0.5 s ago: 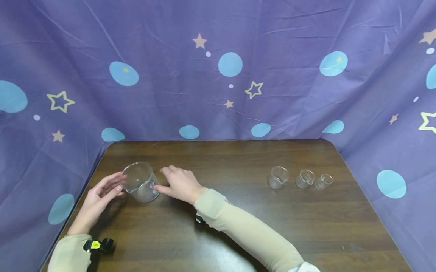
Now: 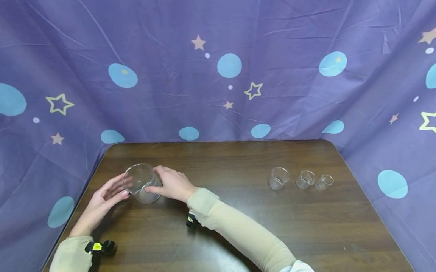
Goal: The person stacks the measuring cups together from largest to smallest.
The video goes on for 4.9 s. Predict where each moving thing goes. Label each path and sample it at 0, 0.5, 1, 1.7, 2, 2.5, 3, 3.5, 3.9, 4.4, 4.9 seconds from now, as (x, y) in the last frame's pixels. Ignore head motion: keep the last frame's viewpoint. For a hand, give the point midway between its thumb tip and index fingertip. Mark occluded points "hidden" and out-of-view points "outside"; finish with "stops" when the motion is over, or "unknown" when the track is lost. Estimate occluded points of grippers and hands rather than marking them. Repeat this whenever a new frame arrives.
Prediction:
large glass beaker: (143, 184) (147, 186) (158, 186) (178, 188) (186, 188) (199, 187) (209, 193) (217, 200) (220, 206) (224, 211) (225, 213)
left hand: (122, 183) (125, 186) (138, 186) (160, 186) (168, 185) (184, 184) (198, 188) (209, 195) (212, 202) (217, 208) (217, 210)
right hand: (144, 180) (147, 182) (160, 183) (182, 184) (189, 184) (203, 183) (215, 189) (222, 196) (225, 203) (229, 210) (231, 212)

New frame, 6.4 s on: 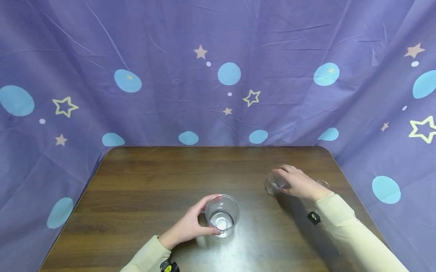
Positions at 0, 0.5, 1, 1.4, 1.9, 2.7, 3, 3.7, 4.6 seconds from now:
medium glass beaker: (275, 183) (276, 183) (276, 186) (276, 188) (269, 189) (252, 190) (246, 191) (235, 199) (226, 211)
right hand: (272, 180) (272, 182) (272, 184) (273, 186) (266, 186) (249, 187) (242, 188) (229, 198) (222, 210)

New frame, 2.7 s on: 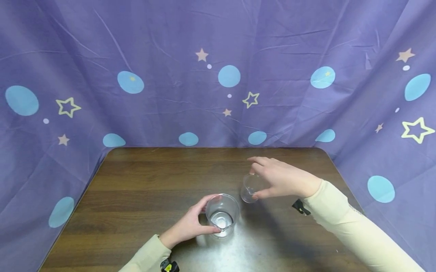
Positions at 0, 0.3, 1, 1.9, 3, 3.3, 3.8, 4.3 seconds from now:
medium glass beaker: (252, 188) (246, 189) (235, 196) (227, 209) (221, 214) stops
right hand: (248, 185) (241, 187) (229, 196) (223, 208) (216, 215) stops

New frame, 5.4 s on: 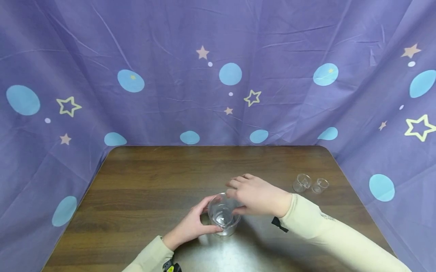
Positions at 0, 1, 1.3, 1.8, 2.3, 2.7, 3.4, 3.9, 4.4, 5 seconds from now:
small glass beaker: (302, 183) (302, 183) (302, 183) (302, 183) (302, 183) (302, 183) (301, 183) (301, 185) (297, 185) (290, 187)
right hand: (226, 206) (267, 195) (276, 190) (289, 187) (298, 182) (299, 180) (299, 182) (299, 185) (295, 185) (288, 188)

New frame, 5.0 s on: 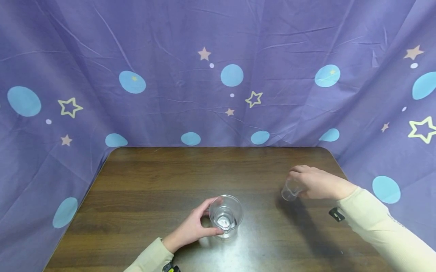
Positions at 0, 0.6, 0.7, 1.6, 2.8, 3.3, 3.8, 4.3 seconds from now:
small glass beaker: (292, 189) (283, 192) (280, 192) (262, 198) (236, 206) (229, 210) (226, 212) (225, 215)
right hand: (290, 190) (279, 191) (277, 190) (259, 196) (233, 202) (225, 209) (222, 211) (219, 214)

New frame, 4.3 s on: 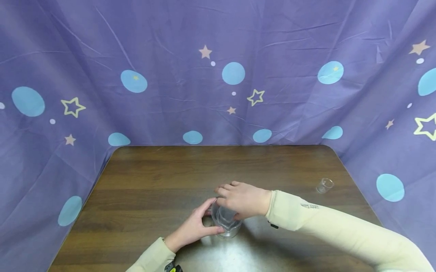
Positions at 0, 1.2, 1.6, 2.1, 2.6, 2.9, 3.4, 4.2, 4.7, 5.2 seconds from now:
right hand: (221, 212) (221, 212) (225, 212) (238, 209) (251, 204) (261, 202) (277, 197) (302, 190) (315, 187) (321, 183)

